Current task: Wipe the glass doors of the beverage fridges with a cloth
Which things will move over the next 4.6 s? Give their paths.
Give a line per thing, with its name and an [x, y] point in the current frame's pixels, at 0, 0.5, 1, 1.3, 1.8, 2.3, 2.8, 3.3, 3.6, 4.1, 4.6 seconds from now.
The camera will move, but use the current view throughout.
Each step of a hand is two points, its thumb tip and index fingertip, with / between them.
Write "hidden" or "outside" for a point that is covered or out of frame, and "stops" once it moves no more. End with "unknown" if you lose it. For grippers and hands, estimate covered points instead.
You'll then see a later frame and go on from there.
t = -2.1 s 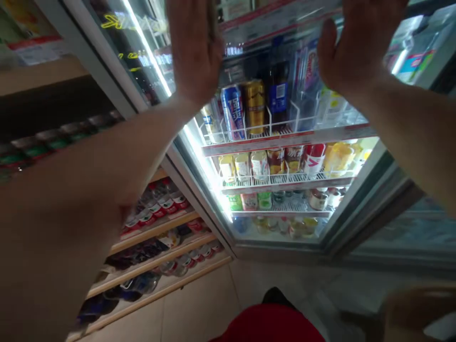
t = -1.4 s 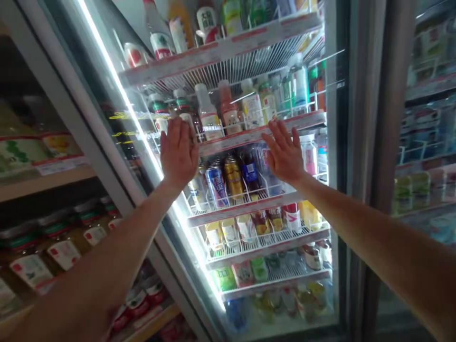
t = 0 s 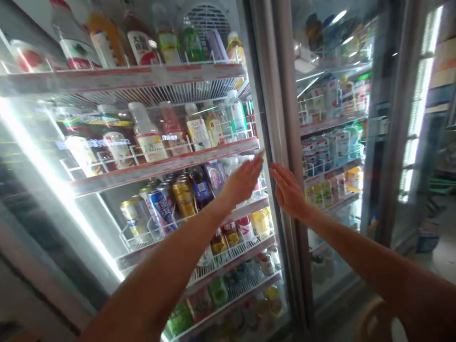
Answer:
small beige cloth: [258, 157] [265, 202] [226, 172] [197, 184] [146, 192] [103, 218] outside [108, 132] [91, 95] [197, 81] [251, 100]
left hand: [251, 174]/[259, 160] [256, 210]/[270, 200] [226, 207]/[238, 194] [196, 212]/[209, 198] [146, 219]/[155, 202] [92, 234]/[100, 216] [60, 190]/[37, 161] [116, 154]/[109, 127] [128, 116]/[110, 84] [203, 105]/[203, 79] [240, 114]/[246, 99]
right hand: [278, 186]/[271, 169] [282, 194]/[274, 176] [267, 199]/[258, 181] [242, 202]/[228, 186] [200, 203]/[179, 187] [187, 208]/[161, 193] [184, 189]/[155, 172] [208, 156]/[193, 134] [226, 141]/[219, 116] [248, 125]/[247, 97] [261, 120]/[263, 89]

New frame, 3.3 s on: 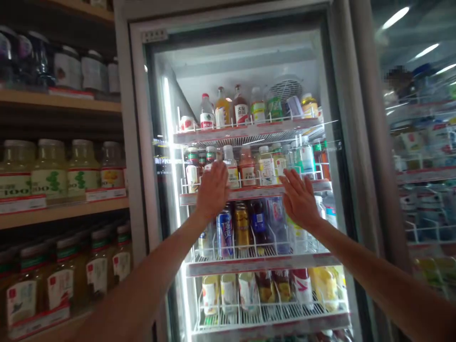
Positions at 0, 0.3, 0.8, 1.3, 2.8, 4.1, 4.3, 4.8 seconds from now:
small beige cloth: [222, 167] [222, 146] [285, 134] [333, 148] [214, 122] [181, 170] [200, 166] [246, 155]
left hand: [222, 182]/[224, 164] [236, 158]/[232, 139] [286, 151]/[290, 133] [320, 159]/[327, 147] [211, 135]/[210, 122] [203, 192]/[200, 174] [230, 204]/[238, 189] [260, 190]/[263, 171]
right hand: [285, 193]/[281, 175] [304, 182]/[305, 162] [329, 170]/[335, 148] [347, 168]/[358, 144] [277, 150]/[273, 130] [269, 179]/[262, 159] [274, 186]/[266, 166] [303, 196]/[297, 175]

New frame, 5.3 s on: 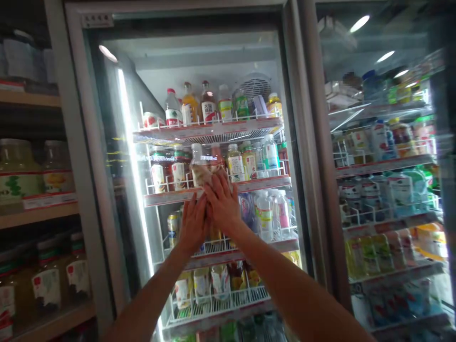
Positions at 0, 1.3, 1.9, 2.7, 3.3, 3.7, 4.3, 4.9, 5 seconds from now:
small beige cloth: [205, 176] [269, 215] [161, 233] [217, 231] [249, 233] [238, 247] [241, 214] [257, 257] [258, 216]
left hand: [208, 215]/[205, 196] [164, 274]/[158, 254] [144, 279]/[138, 259] [131, 294]/[124, 272] [220, 280]/[229, 258] [251, 268]/[260, 267] [179, 257]/[167, 238] [178, 262]/[168, 242] [178, 262]/[166, 243]
right hand: [209, 201]/[204, 186] [249, 231]/[252, 215] [168, 255]/[160, 239] [220, 251]/[215, 235] [251, 255]/[248, 241] [252, 274]/[242, 255] [241, 229]/[232, 215] [263, 260]/[245, 251] [269, 237]/[255, 226]

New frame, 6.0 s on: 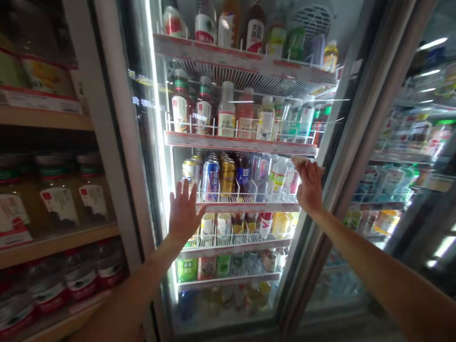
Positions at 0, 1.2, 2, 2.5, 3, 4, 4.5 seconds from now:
small beige cloth: [306, 165] [302, 168] [297, 201] [279, 236] [251, 269] [191, 272] [232, 247]
left hand: [206, 205]/[194, 183] [202, 213]/[197, 193] unknown
right hand: [303, 182]/[302, 164] [301, 184]/[295, 167] [298, 213]/[293, 207] [278, 246]/[277, 243] [256, 273]/[248, 269] [256, 334]/[247, 331] unknown

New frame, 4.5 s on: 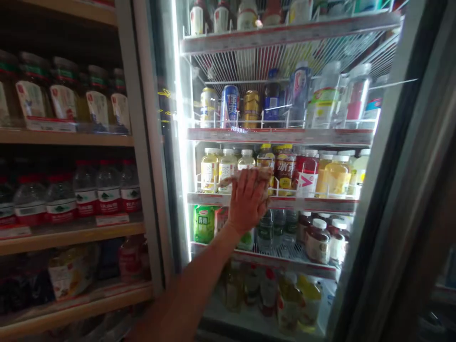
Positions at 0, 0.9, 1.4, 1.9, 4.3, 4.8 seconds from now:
small beige cloth: [248, 179] [268, 177] [216, 178] [190, 204] [285, 237] hidden
left hand: [264, 199]/[263, 182] [268, 201]/[269, 181] [244, 194]/[240, 175] [223, 219]/[218, 203] [281, 230]/[278, 220] [228, 219]/[212, 195]

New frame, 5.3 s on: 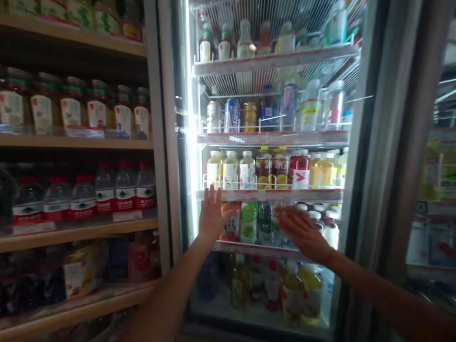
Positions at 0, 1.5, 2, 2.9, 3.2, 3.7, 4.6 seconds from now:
small beige cloth: hidden [287, 177] [265, 192] [258, 206] [284, 212] [339, 190] [279, 188]
left hand: [231, 208]/[219, 188] [232, 224]/[223, 202] [226, 229]/[223, 205] [218, 229]/[224, 207] [219, 218]/[215, 197] stops

